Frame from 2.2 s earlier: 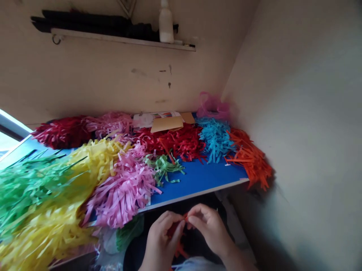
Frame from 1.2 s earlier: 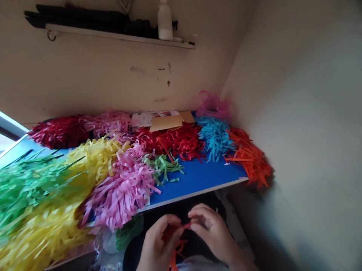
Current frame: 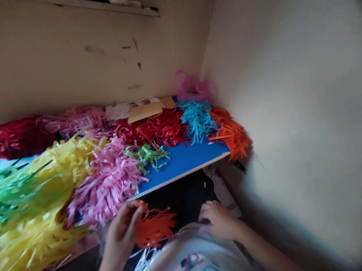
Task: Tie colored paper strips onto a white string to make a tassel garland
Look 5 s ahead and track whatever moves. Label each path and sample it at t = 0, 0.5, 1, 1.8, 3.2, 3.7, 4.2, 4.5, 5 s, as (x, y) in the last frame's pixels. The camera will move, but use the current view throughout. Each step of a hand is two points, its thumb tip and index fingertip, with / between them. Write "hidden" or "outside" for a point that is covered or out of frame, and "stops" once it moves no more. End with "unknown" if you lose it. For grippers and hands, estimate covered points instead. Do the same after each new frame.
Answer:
orange paper tassel: (154, 227) (172, 234) (172, 226) (182, 225) hidden hidden hidden (180, 207) (180, 207)
white string: hidden hidden (219, 186) (184, 197) (199, 175) (200, 165) (194, 181) (192, 188) (202, 179)
blue paper tassel: hidden hidden hidden hidden hidden (199, 117) (200, 144) (201, 153) (198, 154)
left hand: (146, 206)/(144, 206) (198, 210)/(197, 218) (179, 194)/(175, 201) (180, 202)/(178, 200) unknown
right hand: (198, 226)/(199, 227) (199, 209)/(197, 212) (282, 171)/(278, 168) (189, 197)/(187, 208) (198, 127)/(198, 126) (205, 110)/(203, 114) (204, 167)/(203, 174) (198, 179)/(196, 182) (223, 149)/(220, 142)

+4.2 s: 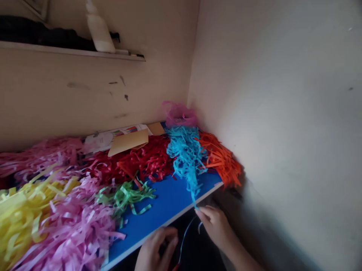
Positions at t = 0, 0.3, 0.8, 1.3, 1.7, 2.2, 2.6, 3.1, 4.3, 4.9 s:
white string: (186, 233) (184, 244) (194, 236) (186, 253) (202, 249) outside outside outside (169, 266) (164, 266)
blue paper tassel: (191, 179) (192, 191) (188, 194) (189, 207) outside outside outside outside outside outside
right hand: (197, 210)/(196, 219) (191, 228)/(189, 233) (215, 190)/(212, 179) (211, 206)/(206, 204) (208, 239)/(199, 227) (166, 264)/(167, 270) (168, 265)/outside (168, 266)/outside (173, 267)/(174, 260) (169, 257)/(170, 269)

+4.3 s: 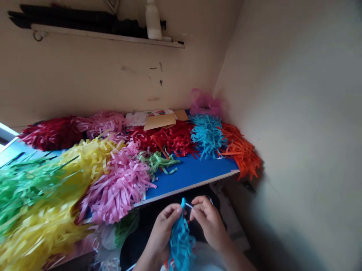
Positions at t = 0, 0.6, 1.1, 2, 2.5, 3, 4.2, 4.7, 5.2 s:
red paper tassel: hidden hidden hidden hidden hidden hidden hidden (158, 127) (148, 111)
tan paper envelope: (160, 121) (160, 121) (161, 114) (163, 100) (166, 112) stops
left hand: (182, 206)/(182, 211) (186, 216)/(186, 214) (186, 221)/(184, 226) (162, 172)/(168, 164) (159, 152)/(163, 150) (153, 151)/(156, 144) (161, 137)/(160, 139) (160, 132)/(160, 132) (129, 95)/(129, 94)

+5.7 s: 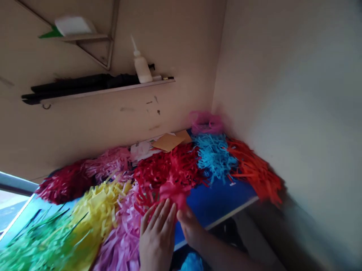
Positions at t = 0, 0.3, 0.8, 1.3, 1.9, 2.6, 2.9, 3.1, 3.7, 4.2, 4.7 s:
red paper tassel: (167, 196) (197, 202) (194, 203) (190, 205) (193, 204) (193, 201) (193, 200) (193, 198) (191, 199) (192, 198) (192, 203)
left hand: (172, 220)/(178, 206) (193, 222)/(201, 215) (184, 218)/(190, 206) (194, 224)/(196, 215) (185, 201)/(183, 207) (188, 210)/(191, 206) (186, 207)/(188, 204) (191, 207)/(188, 202) (183, 199)/(182, 206) (186, 203)/(189, 203) (185, 205)/(188, 207)

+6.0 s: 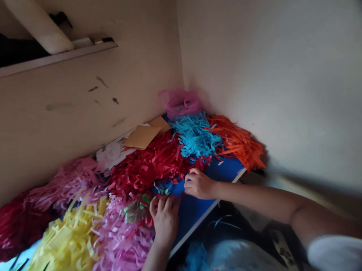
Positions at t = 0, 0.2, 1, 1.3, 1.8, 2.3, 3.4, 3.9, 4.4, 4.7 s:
red paper tassel: (181, 196) (181, 193) (183, 193) (183, 193) (185, 212) (189, 222) (179, 239) (179, 233) (178, 234) (178, 237)
left hand: (174, 202)/(179, 197) (178, 200)/(180, 198) (174, 198)/(175, 202) (174, 201)/(181, 195) (176, 211)/(184, 205) (178, 225)/(181, 220) (172, 224)/(175, 220) (176, 229)/(179, 226) (181, 235)/(185, 233) (183, 237)/(184, 236)
right hand: (185, 190)/(188, 191) (185, 190)/(187, 190) (189, 184)/(193, 185) (189, 188)/(191, 190) (187, 212)/(188, 209) (180, 219)/(187, 218) (196, 176)/(192, 176) (181, 222)/(185, 218) (186, 226)/(184, 228) (186, 231)/(182, 229)

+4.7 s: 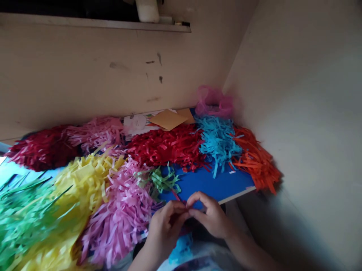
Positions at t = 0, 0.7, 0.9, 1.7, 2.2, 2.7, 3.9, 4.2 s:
white string: hidden hidden hidden hidden hidden (196, 219) (187, 215) (187, 225)
red paper tassel: (182, 212) (182, 210) (184, 211) (187, 214) (190, 239) (187, 243) (185, 241) (185, 244)
left hand: (186, 214)/(186, 214) (185, 217)/(191, 220) (187, 219)/(191, 221) (189, 219)/(194, 221) (188, 225)/(188, 230) (187, 218)/(185, 218) (186, 223)/(188, 225) (190, 228)/(188, 232)
right hand: (190, 211)/(188, 208) (193, 213)/(189, 216) (194, 215)/(190, 218) (197, 216)/(191, 219) (215, 223)/(212, 228) (198, 220)/(197, 225) (189, 223)/(186, 212) (195, 217)/(196, 227)

